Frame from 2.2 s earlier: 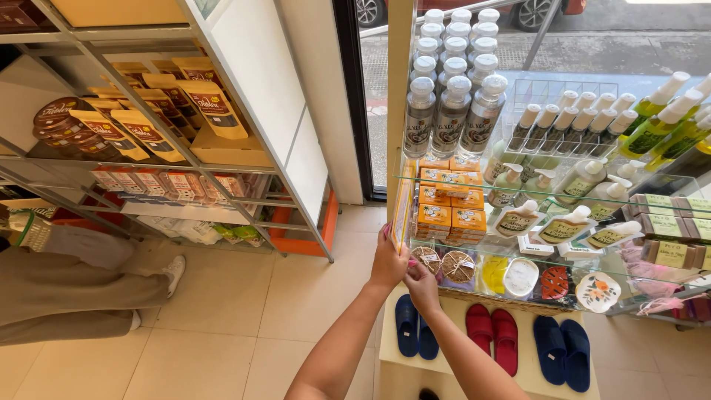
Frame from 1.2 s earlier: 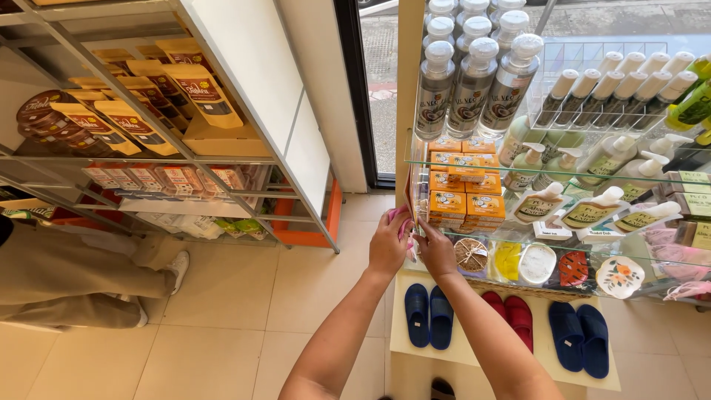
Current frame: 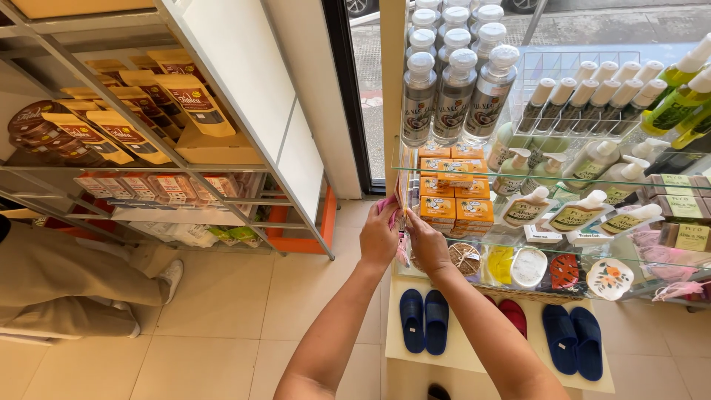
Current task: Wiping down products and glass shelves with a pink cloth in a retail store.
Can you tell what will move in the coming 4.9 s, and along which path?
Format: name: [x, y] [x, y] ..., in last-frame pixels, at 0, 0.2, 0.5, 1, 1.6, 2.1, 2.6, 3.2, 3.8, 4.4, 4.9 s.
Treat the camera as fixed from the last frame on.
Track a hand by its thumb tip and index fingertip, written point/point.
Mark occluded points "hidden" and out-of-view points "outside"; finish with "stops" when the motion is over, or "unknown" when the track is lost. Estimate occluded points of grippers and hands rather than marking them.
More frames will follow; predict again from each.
pink cloth: [386, 207] [387, 207] [386, 209] [385, 209] [386, 208] [387, 220] [413, 322] [480, 314] [488, 345] outside outside
yellow-bordered information sign: [400, 194] [400, 194] [398, 193] [398, 192] [398, 191] [401, 200] [418, 185] stops
left hand: [402, 211]/[400, 201] [401, 211]/[399, 201] [403, 212]/[399, 202] [401, 212]/[399, 198] [401, 211]/[398, 198] [398, 218]/[394, 207] [416, 331]/[408, 295] [482, 304]/[478, 291] [465, 339]/[461, 316] outside outside
right hand: [408, 227]/[408, 207] [409, 227]/[409, 208] [410, 227]/[411, 208] [407, 223]/[407, 198] [407, 223]/[407, 200] [413, 230]/[413, 204] [434, 312]/[426, 305] [495, 300]/[470, 296] [498, 328]/[481, 326] outside outside

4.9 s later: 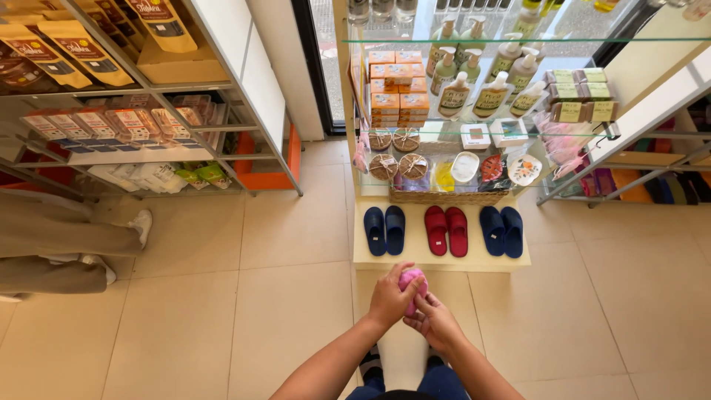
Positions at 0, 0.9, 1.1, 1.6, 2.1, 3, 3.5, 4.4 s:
pink cloth: [413, 287] [489, 269] [474, 271] [430, 266] [458, 255] [568, 246] [584, 245] [644, 309]
left hand: [422, 278]/[412, 264] [484, 252]/[482, 244] [469, 249]/[471, 247] [422, 245]/[434, 252] [463, 241]/[462, 242] [564, 225]/[556, 218] [591, 238]/[589, 234] [659, 311]/[637, 301]
right hand: [418, 293]/[411, 288] [497, 265]/[481, 264] [484, 264]/[466, 266] [441, 258]/[426, 260] [473, 259]/[464, 255] [578, 250]/[569, 249] [595, 249]/[593, 250] [650, 312]/[629, 310]

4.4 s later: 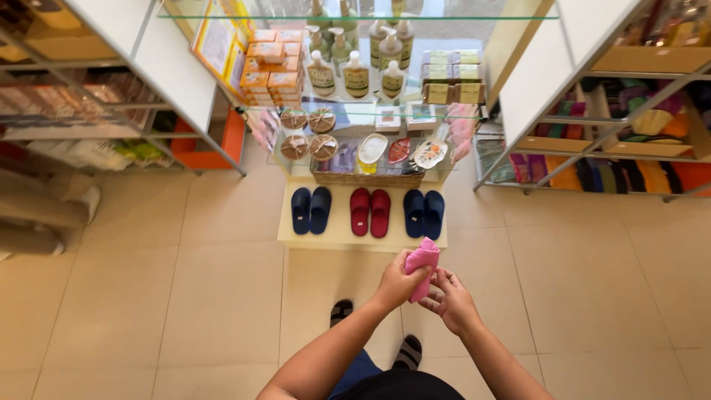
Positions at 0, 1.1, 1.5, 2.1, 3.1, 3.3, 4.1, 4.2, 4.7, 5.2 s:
pink cloth: [422, 266] [335, 207] [337, 189] [342, 140] [353, 111] [349, 116] [309, 157] [315, 174] [360, 218] [398, 257]
white window box with brown soap: [388, 117] [388, 117] [388, 117] [388, 117] [369, 115] [365, 118] [335, 188] [333, 194] [365, 240] [398, 226]
left hand: [429, 266]/[422, 259] [333, 217]/[327, 200] [334, 194]/[336, 185] [338, 143]/[339, 136] [354, 117]/[351, 108] [348, 124]/[346, 114] [302, 170]/[304, 149] [306, 183]/[314, 164] [344, 227]/[355, 206] [382, 263]/[404, 243]
right hand: [441, 270]/[432, 270] [352, 219]/[348, 219] [353, 192]/[352, 190] [373, 140]/[373, 136] [378, 115]/[381, 115] [377, 121]/[382, 120] [347, 193]/[348, 188] [344, 198]/[344, 190] [371, 233]/[371, 223] [418, 246]/[410, 235]

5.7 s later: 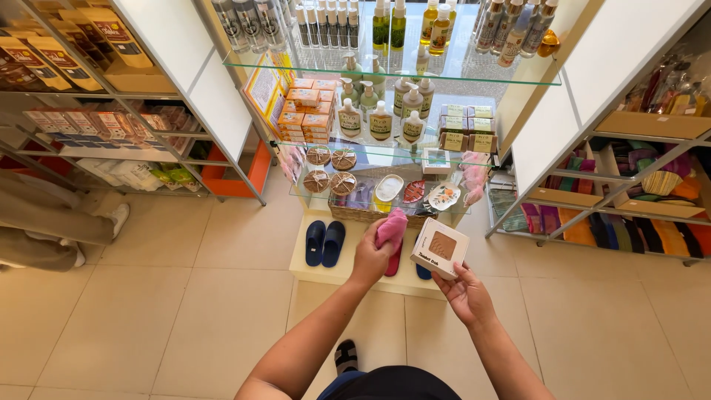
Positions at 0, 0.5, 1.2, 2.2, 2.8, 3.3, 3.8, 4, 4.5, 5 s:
pink cloth: [391, 230] [376, 222] [410, 227] [367, 207] [366, 219] [370, 256] [379, 239] [382, 213] [378, 171] [413, 168]
white window box with brown soap: [440, 248] [406, 255] [404, 269] [388, 227] [377, 242] [391, 238] [399, 219] [409, 216] [411, 209] [413, 206]
left hand: [394, 240]/[391, 221] [373, 234]/[374, 215] [397, 231]/[404, 213] [376, 217]/[371, 199] [364, 218]/[372, 212] [378, 236]/[397, 245] [380, 218]/[397, 225] [378, 207]/[388, 207] [378, 175]/[379, 167] [405, 168]/[411, 166]
right hand: [458, 263]/[451, 255] [431, 262]/[423, 248] [419, 256]/[426, 243] [396, 242]/[396, 236] [395, 242]/[401, 234] [398, 226]/[401, 223] [416, 227]/[417, 220] [428, 220]/[419, 219] [425, 216]/[419, 211] [425, 213]/[422, 206]

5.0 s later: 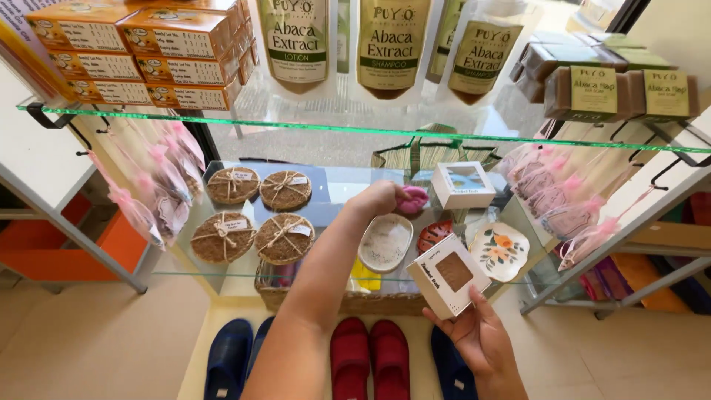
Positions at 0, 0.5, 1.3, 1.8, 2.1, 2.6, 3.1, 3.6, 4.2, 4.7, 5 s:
pink cloth: [412, 200] [417, 191] [383, 202] [378, 199] [379, 192] [370, 187] [384, 194] [386, 190] [389, 190] [403, 198] [492, 342]
white window box with brown soap: [449, 276] [466, 275] [445, 215] [423, 200] [420, 193] [415, 193] [423, 189] [421, 198] [414, 199] [424, 155] [424, 155]
left hand: [397, 201]/[408, 197] [416, 196]/[421, 191] [377, 213]/[379, 199] [371, 211]/[374, 194] [373, 204]/[374, 185] [368, 201]/[365, 184] [376, 206]/[378, 184] [382, 204]/[383, 185] [385, 207]/[386, 190] [394, 219]/[396, 196] outside/[504, 353]
right hand: [476, 289]/[459, 273] [491, 295]/[486, 274] [471, 227]/[460, 228] [432, 215]/[459, 201] [425, 202]/[448, 191] [434, 193]/[444, 185] [439, 200]/[444, 189] [441, 190]/[460, 181] [426, 206]/[431, 202] [451, 240]/[448, 226] [496, 363]/[468, 346]

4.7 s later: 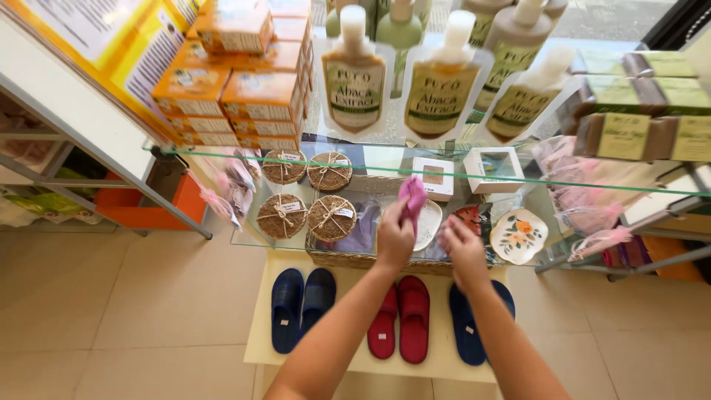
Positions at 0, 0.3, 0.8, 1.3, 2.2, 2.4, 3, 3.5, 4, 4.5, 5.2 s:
pink cloth: [413, 200] [457, 313] [397, 297] [398, 282] outside outside hidden [400, 134] [400, 103] [505, 107] [654, 105]
left hand: [405, 216]/[408, 197] [455, 350]/[455, 324] [397, 320]/[396, 297] [388, 303]/[396, 279] outside outside unknown
right hand: [448, 229]/[449, 216] [460, 322]/[446, 310] [429, 350]/[418, 331] [418, 361]/[406, 347] outside outside outside/[637, 360] [607, 233]/[552, 218] [599, 201]/[551, 195] [631, 209]/[586, 203] [687, 239]/[639, 230]

